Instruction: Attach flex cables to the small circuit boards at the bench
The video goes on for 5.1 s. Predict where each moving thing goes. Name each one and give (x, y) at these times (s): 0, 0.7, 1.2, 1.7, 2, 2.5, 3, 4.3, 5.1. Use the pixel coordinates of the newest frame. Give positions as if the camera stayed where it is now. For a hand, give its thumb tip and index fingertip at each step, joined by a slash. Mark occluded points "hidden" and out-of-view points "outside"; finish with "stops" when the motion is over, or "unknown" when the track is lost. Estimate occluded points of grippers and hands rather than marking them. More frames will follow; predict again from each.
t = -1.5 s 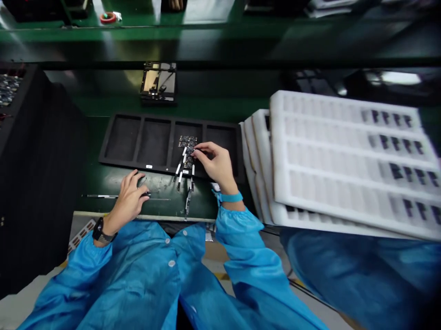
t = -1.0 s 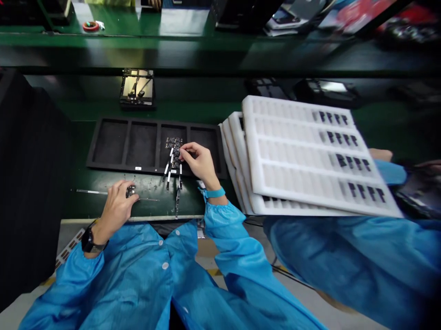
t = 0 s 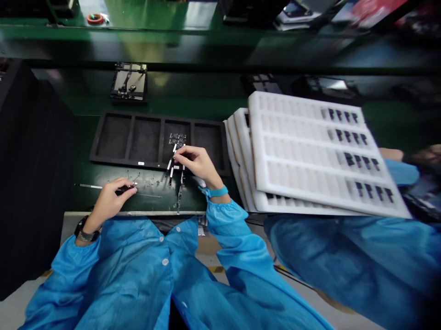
small circuit board with wire: (131, 186) (144, 170) (145, 173) (143, 173) (143, 174) (144, 179) (131, 154) hidden hidden
black flex cable with white labels: (172, 169) (146, 191) (146, 191) (145, 194) (145, 193) (145, 200) (121, 180) hidden hidden
left hand: (137, 189)/(135, 190) (152, 170)/(146, 170) (151, 171)/(144, 172) (151, 173)/(144, 175) (151, 172)/(143, 175) (155, 182)/(146, 180) (132, 155)/(128, 152) (242, 83)/(231, 81) (274, 260)/(262, 240)
right hand: (172, 156)/(174, 159) (152, 173)/(155, 176) (152, 175)/(153, 179) (152, 177)/(151, 180) (152, 177)/(151, 180) (149, 185)/(152, 186) (209, 182)/(200, 179) (379, 254)/(339, 247) outside/(378, 186)

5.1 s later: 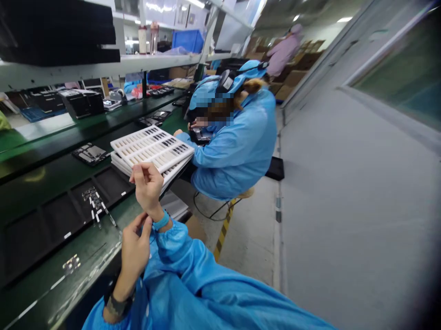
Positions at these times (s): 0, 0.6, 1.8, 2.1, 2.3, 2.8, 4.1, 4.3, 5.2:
small circuit board with wire: (68, 267) (68, 267) (68, 267) (68, 267) (68, 267) (68, 267) (77, 269) (77, 270) (64, 227)
black flex cable with white labels: hidden hidden hidden hidden hidden hidden (94, 218) (94, 218) (77, 240)
stack of small black components: hidden hidden (183, 154) (183, 156) (182, 155) (175, 148) (88, 203) (88, 204) (83, 214)
white slotted foam tray: (152, 149) (152, 151) (153, 159) stops
left hand: (155, 217)/(156, 213) (148, 230)/(147, 217) unknown
right hand: (136, 163)/(134, 170) (145, 157)/(146, 161) (186, 157)/(180, 156) (186, 159)/(177, 157) (185, 159)/(179, 156) (173, 154)/(172, 146) (78, 211)/(86, 209) (78, 211)/(86, 210) (72, 225)/(79, 223)

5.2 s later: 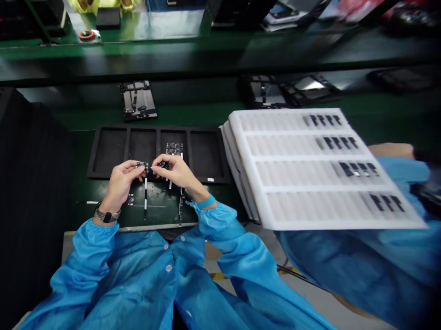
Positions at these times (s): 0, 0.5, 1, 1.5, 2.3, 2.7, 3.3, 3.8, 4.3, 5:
small circuit board with wire: (141, 165) (145, 165) (148, 166) (144, 163) (206, 21) hidden hidden hidden hidden hidden
black flex cable with white labels: (146, 186) (149, 186) (150, 186) (147, 184) (195, 49) hidden hidden hidden hidden hidden
stack of small black components: (163, 165) hidden hidden hidden hidden hidden (217, 142) hidden hidden hidden
left hand: (148, 168)/(145, 166) (151, 167)/(148, 163) (157, 170)/(152, 165) (152, 166)/(148, 163) (211, 22)/(210, 18) (247, 93)/(250, 91) (192, 103)/(192, 103) (213, 112)/(213, 109) (212, 98)/(209, 98) (150, 152)/(149, 151)
right hand: (149, 169)/(153, 169) (150, 168)/(153, 169) (153, 170)/(155, 170) (150, 166)/(155, 168) (205, 123)/(195, 136) (224, 123)/(214, 130) (220, 126)/(216, 130) (215, 127)/(211, 132) (213, 128)/(208, 132) (191, 137)/(195, 136)

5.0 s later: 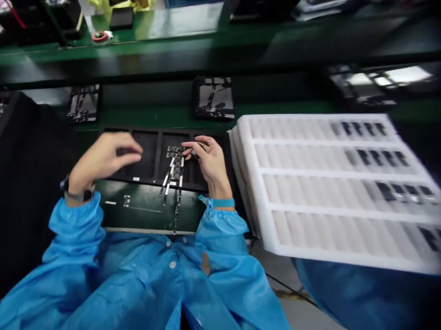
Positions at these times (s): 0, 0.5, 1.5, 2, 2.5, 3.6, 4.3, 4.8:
small circuit board with wire: (127, 201) (126, 199) (121, 193) (150, 159) (148, 161) (150, 166) (138, 143) (254, 24)
black flex cable with white labels: hidden hidden (166, 177) (155, 179) (155, 180) (152, 186) (140, 163) hidden
stack of small black components: hidden (189, 152) (185, 154) (173, 161) hidden hidden hidden hidden
left hand: (144, 156)/(144, 154) (126, 202)/(126, 198) (128, 191)/(126, 196) (160, 160)/(156, 160) (159, 163)/(155, 167) (162, 170)/(155, 171) (142, 146)/(142, 144) (253, 29)/(259, 22)
right hand: (190, 141)/(196, 140) (175, 150)/(176, 148) (170, 151)/(172, 154) (158, 160)/(161, 163) (156, 163)/(158, 166) (154, 170)/(158, 171) (177, 145)/(175, 151) (185, 150)/(184, 142)

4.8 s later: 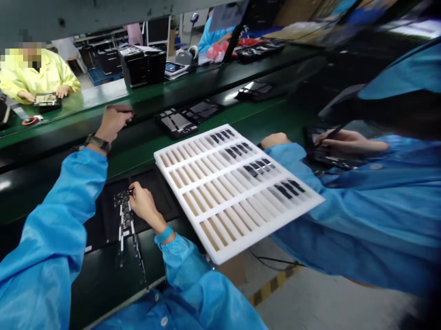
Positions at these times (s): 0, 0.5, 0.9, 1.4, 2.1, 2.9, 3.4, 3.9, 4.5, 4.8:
strip of circuit boards with wires: hidden hidden hidden hidden hidden outside (90, 288) (93, 269) (80, 284) (80, 283)
left hand: (132, 114)/(133, 110) (183, 129)/(178, 130) (153, 129)/(153, 130) unknown
right hand: (132, 197)/(129, 189) (128, 201)/(127, 197) (135, 199)/(129, 195) (131, 217)/(132, 212) (127, 224)/(129, 217) (128, 221)/(128, 216) (131, 213)/(128, 209) (133, 197)/(131, 194) stops

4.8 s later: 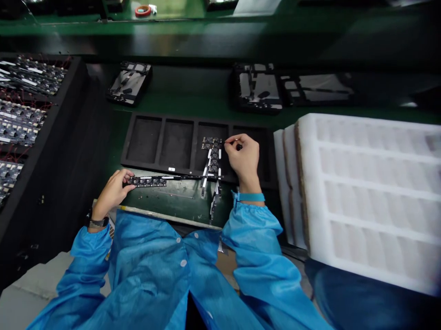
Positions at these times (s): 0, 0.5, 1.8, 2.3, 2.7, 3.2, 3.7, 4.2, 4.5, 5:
strip of circuit boards with wires: (147, 182) (145, 180) (156, 179) stops
small circuit board with wire: hidden hidden (192, 132) (188, 133) (179, 142) (194, 158) (191, 160) (198, 158) (199, 161) (211, 133)
black flex cable with white labels: hidden hidden hidden hidden (224, 177) (193, 178) (187, 179) (194, 179) (196, 182) (214, 152)
left hand: (133, 185)/(132, 179) (134, 183)/(129, 185) (200, 138)/(196, 135) (195, 136)/(194, 134) (184, 142)/(181, 135) (201, 162)/(197, 158) (199, 162)/(195, 161) (206, 162)/(191, 160) (209, 166)/(194, 161) (221, 134)/(211, 131)
right hand: (227, 146)/(225, 143) (227, 145)/(226, 142) (214, 140)/(209, 143) (206, 147)/(204, 151) (237, 145)/(232, 150) (199, 161)/(198, 167) (196, 164)/(195, 168) (194, 165)/(194, 164) (194, 167)/(194, 164) (223, 145)/(210, 146)

